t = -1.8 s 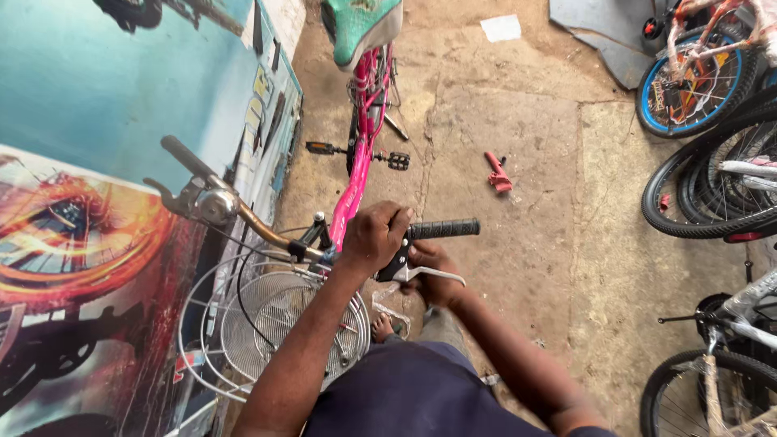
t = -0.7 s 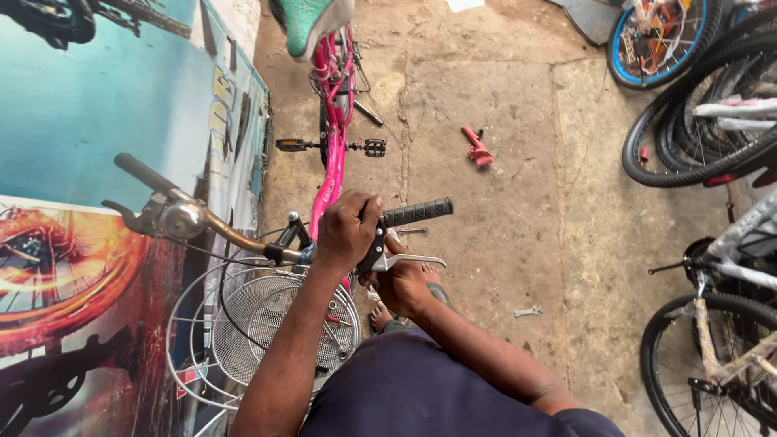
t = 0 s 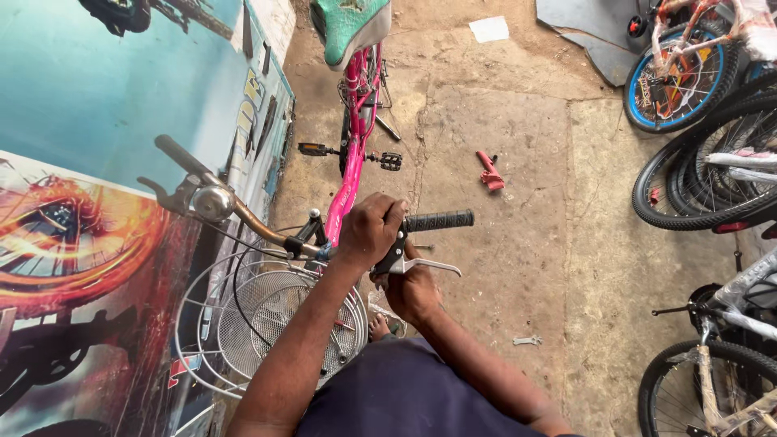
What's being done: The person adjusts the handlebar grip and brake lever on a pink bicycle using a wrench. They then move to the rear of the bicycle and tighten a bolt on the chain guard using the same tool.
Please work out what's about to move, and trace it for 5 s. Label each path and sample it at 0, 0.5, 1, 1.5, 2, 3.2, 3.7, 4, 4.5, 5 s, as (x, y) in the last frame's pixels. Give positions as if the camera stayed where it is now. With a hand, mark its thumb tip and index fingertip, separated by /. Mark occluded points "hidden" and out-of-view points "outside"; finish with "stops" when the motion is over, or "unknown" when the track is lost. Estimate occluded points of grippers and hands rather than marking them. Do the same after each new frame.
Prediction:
left hand: (400, 202)/(394, 205) (394, 204)/(388, 210) (403, 200)/(397, 202) (403, 201)/(396, 206) (407, 204)/(401, 208) (406, 203)/(404, 200) (407, 201)/(405, 198) (407, 203)/(406, 198) (406, 200)/(404, 195) (426, 239)/(412, 188)
right hand: (396, 250)/(386, 239) (402, 240)/(393, 243) (399, 244)/(387, 231) (410, 234)/(397, 239) (410, 246)/(396, 232) (408, 251)/(401, 246) (410, 249)/(397, 234) (395, 259)/(394, 233) (420, 236)/(409, 243) (419, 258)/(411, 260)

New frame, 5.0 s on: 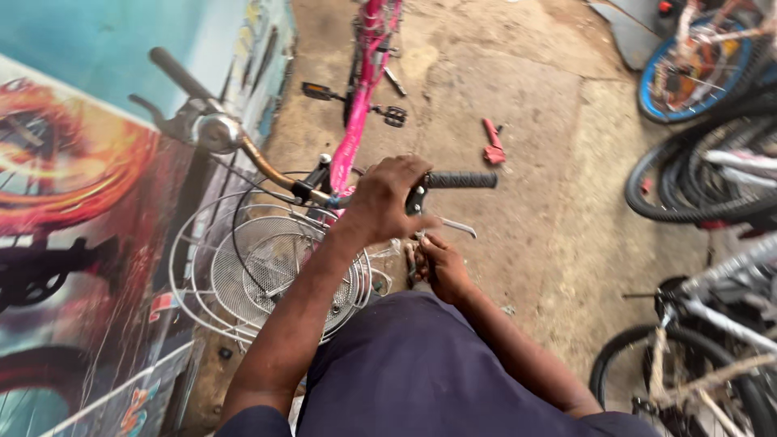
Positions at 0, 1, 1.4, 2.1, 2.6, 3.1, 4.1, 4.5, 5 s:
small silver wrench: (421, 240) hidden hidden hidden hidden hidden hidden (403, 248) (380, 242)
left hand: (436, 218)/(425, 164) (404, 190)/(377, 172) (392, 211)/(378, 207) (393, 220)/(377, 213) (396, 216)/(379, 214) (393, 219)/(378, 228) (390, 221)/(384, 221) (392, 221)/(393, 220) (382, 221)/(381, 231)
right hand: (424, 238)/(415, 240) (415, 192)/(406, 200) (390, 206)/(368, 214) (397, 209)/(390, 219) (398, 210)/(382, 215) (395, 213)/(385, 222) (396, 218)/(386, 225) (405, 258)/(397, 247) (377, 255)/(375, 257)

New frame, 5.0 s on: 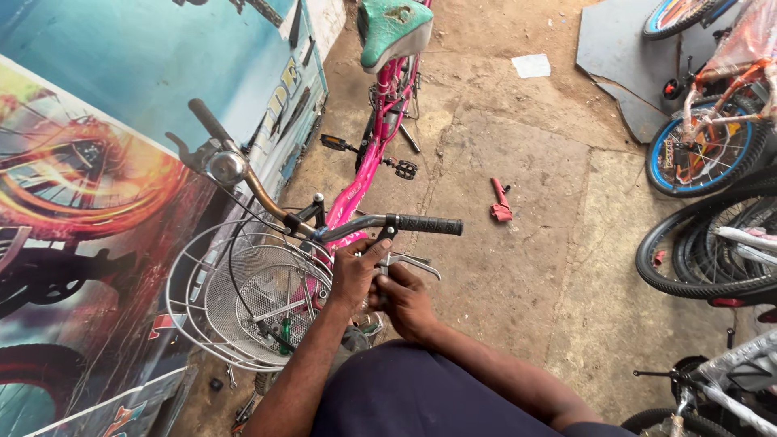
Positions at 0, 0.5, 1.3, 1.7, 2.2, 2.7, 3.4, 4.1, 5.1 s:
small silver wrench: (385, 266) (389, 272) (424, 245) (420, 252) (416, 263) (411, 275) (398, 277) (415, 265) (379, 293)
left hand: (386, 244)/(386, 254) (390, 250)/(390, 254) (405, 237)/(390, 257) (415, 237)/(397, 256) (431, 245)/(412, 256) (394, 239)/(393, 259) (414, 244)/(403, 245) (356, 230)/(369, 237) (329, 225)/(331, 241)
right hand: (382, 278)/(380, 280) (388, 279)/(381, 281) (444, 234)/(441, 234) (403, 189)/(392, 186) (387, 256)/(376, 258) (407, 288)/(400, 275) (389, 285)/(386, 281) (410, 263)/(412, 268) (388, 302)/(383, 294)

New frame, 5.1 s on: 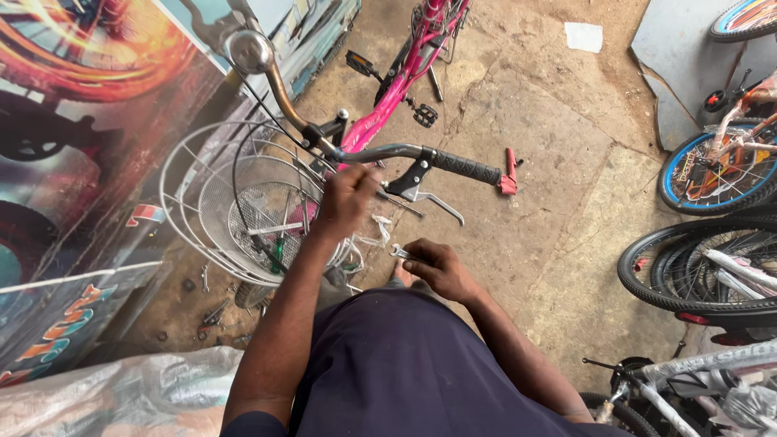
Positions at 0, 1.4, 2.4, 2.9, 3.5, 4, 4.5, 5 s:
pink bicycle: (392, 97) (392, 97) (392, 97) (392, 97) (392, 97) (392, 97) (392, 97) (414, 78)
small silver wrench: (402, 254) (411, 231) (419, 234) (418, 260) (465, 232) (504, 155) (476, 103) (433, 19)
black brake caliper with cable: hidden (360, 235) (388, 235) (325, 252) (309, 315) (293, 383) stops
left hand: (375, 172)/(371, 190) (297, 127)/(314, 126) (354, 197)/(357, 184) (300, 203)/(295, 195) (313, 220)/(306, 219) (505, 185)/(500, 183) (459, 118)/(450, 108) (439, 69)/(426, 59)
right hand: (408, 265)/(405, 256) (413, 246)/(412, 235) (397, 260)/(395, 243) (421, 270)/(415, 262) (466, 234)/(459, 242) (508, 163)/(498, 165) (485, 108)/(474, 118) (435, 26)/(433, 35)

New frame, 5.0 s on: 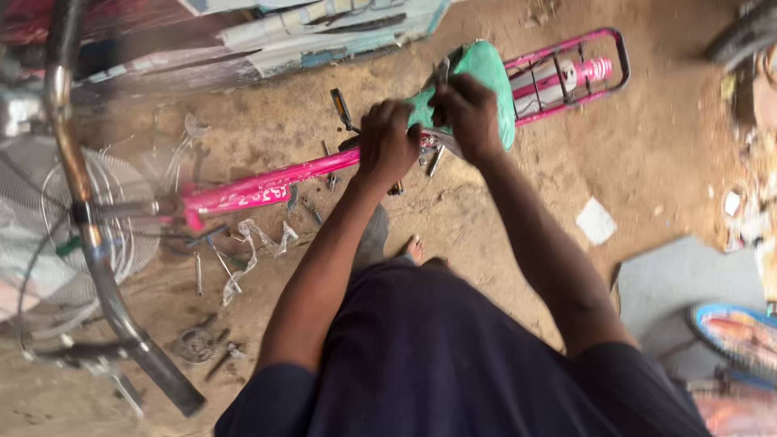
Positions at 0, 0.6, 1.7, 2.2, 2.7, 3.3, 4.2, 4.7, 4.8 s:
pink bicycle: (352, 158) (331, 117) (339, 154) stops
small silver wrench: (442, 78) hidden (409, 119) (400, 126) (395, 134) (416, 129) (401, 138) stops
left hand: (416, 126)/(411, 108) (409, 153)/(397, 128) (389, 150)/(390, 152) (388, 159)/(396, 152) (391, 149)/(395, 148) (394, 140)/(394, 145) stops
right hand: (438, 88)/(432, 93) (417, 92)/(413, 86) (408, 127)/(411, 131) (401, 132)/(402, 130) (396, 134)/(402, 136) (415, 130)/(417, 135) (400, 148)/(399, 148) stops

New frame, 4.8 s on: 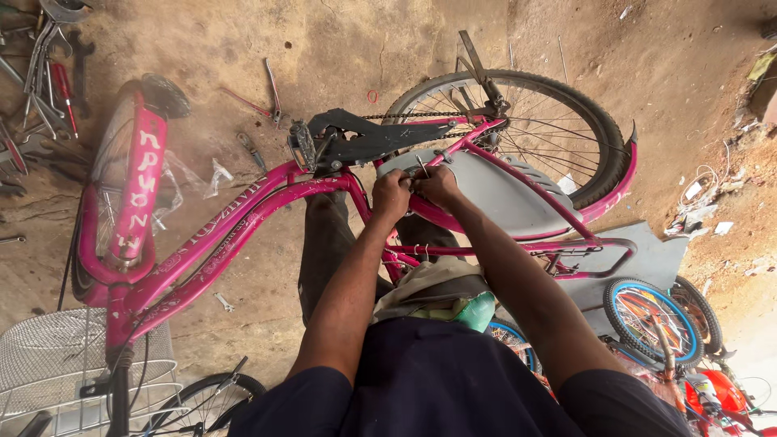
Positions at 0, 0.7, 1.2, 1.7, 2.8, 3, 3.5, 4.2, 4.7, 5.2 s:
right hand: (413, 182)/(413, 180) (411, 185)/(411, 180) (410, 183)/(409, 179) (426, 168)/(422, 172) (419, 179)/(424, 177) (419, 185)/(424, 183) (415, 189)/(418, 189) (410, 188)/(409, 183) (420, 177)/(419, 178) (415, 176)/(419, 175)

